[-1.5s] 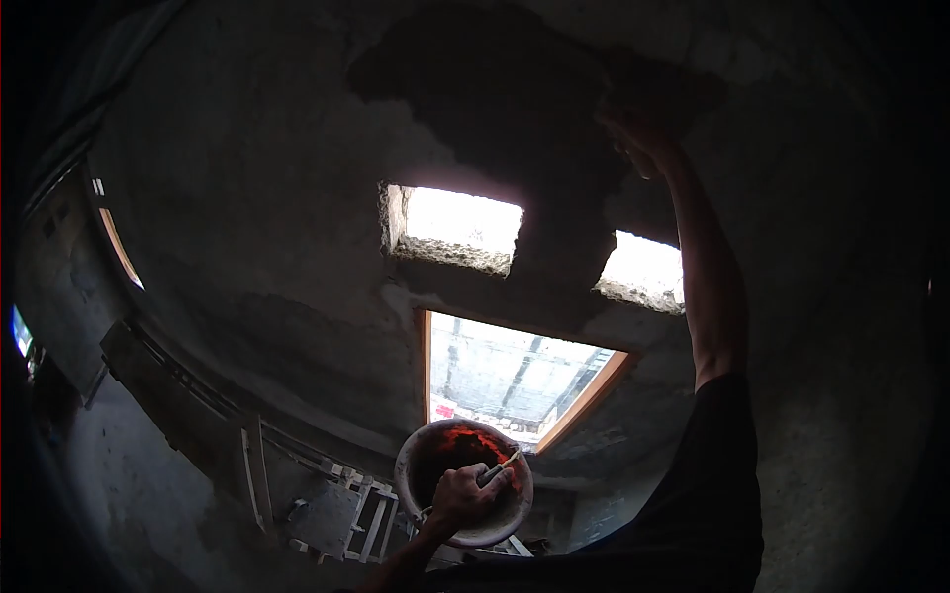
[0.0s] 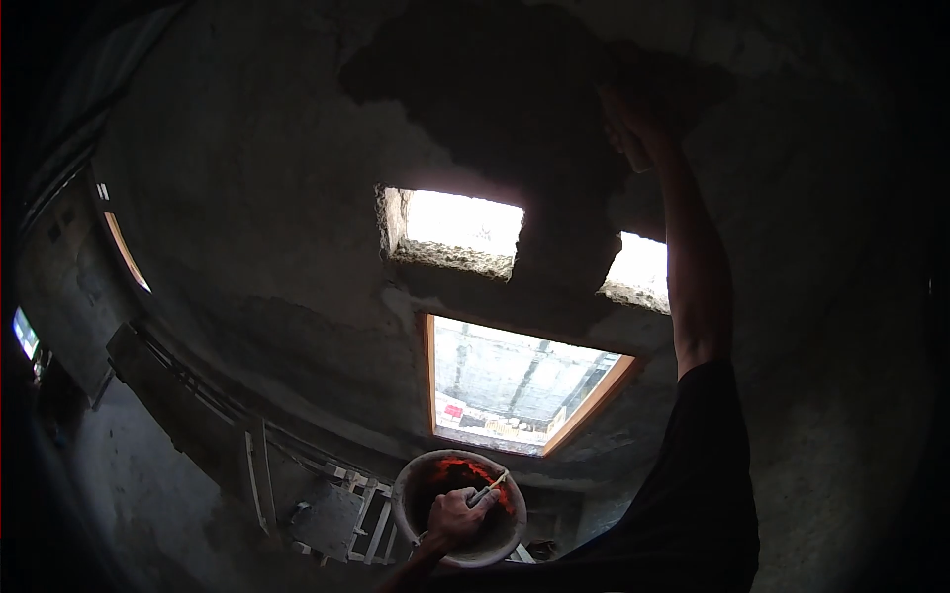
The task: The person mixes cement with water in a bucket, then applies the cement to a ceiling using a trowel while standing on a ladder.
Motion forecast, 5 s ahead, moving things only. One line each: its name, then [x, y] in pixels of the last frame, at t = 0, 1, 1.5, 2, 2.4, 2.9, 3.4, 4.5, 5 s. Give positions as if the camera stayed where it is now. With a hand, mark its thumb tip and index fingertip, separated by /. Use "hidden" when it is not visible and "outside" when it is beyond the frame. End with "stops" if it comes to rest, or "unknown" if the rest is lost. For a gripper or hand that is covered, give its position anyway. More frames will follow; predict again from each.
cement-coated orange bucket: [459, 507] [458, 514] [453, 512] [455, 511] [453, 511] [447, 510] [442, 507] [483, 518] [523, 537]
metal trowel with wooden handle: [619, 101] [598, 108] [550, 91] [575, 112] [519, 82] [589, 100] [501, 80] [566, 515] [521, 562]
left hand: [498, 493]/[479, 511] [498, 502]/[480, 518] [492, 498]/[474, 518] [493, 497]/[476, 517] [490, 497]/[475, 517] [486, 496]/[469, 516] [477, 494]/[459, 515] [515, 504]/[503, 517] [530, 528]/[520, 542]
right hand: [606, 82]/[608, 115] [582, 104]/[587, 122] [537, 78]/[538, 106] [562, 101]/[563, 127] [512, 60]/[508, 93] [561, 90]/[572, 94] [498, 60]/[493, 92] [588, 555]/[599, 543] [527, 579]/[541, 574]

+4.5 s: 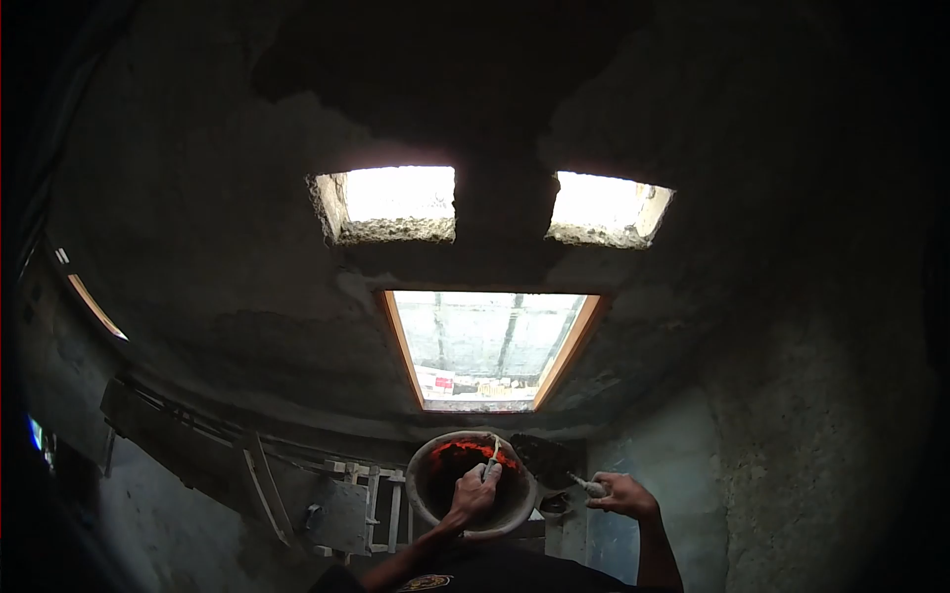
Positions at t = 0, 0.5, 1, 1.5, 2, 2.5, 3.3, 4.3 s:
cement-coated orange bucket: [471, 483] [516, 496] [508, 509] [521, 512] [527, 511] [524, 509] [506, 502] [426, 475]
metal trowel with wooden handle: [555, 467] [526, 521] [526, 525] [521, 541] [509, 538] [522, 531] [553, 480] [554, 35]
left hand: [499, 464]/[491, 479] [521, 486]/[514, 501] [460, 491]/[446, 504] [476, 494]/[469, 489] [482, 493]/[473, 488] [479, 491]/[469, 488] [472, 481]/[453, 472] [454, 451]/[444, 470]
right hand: [585, 505]/[595, 490] [535, 538]/[548, 531] [541, 532]/[544, 534] [544, 545]/[555, 543] [530, 552]/[535, 545] [546, 553]/[550, 549] [568, 509]/[581, 495] [545, 36]/[544, 48]

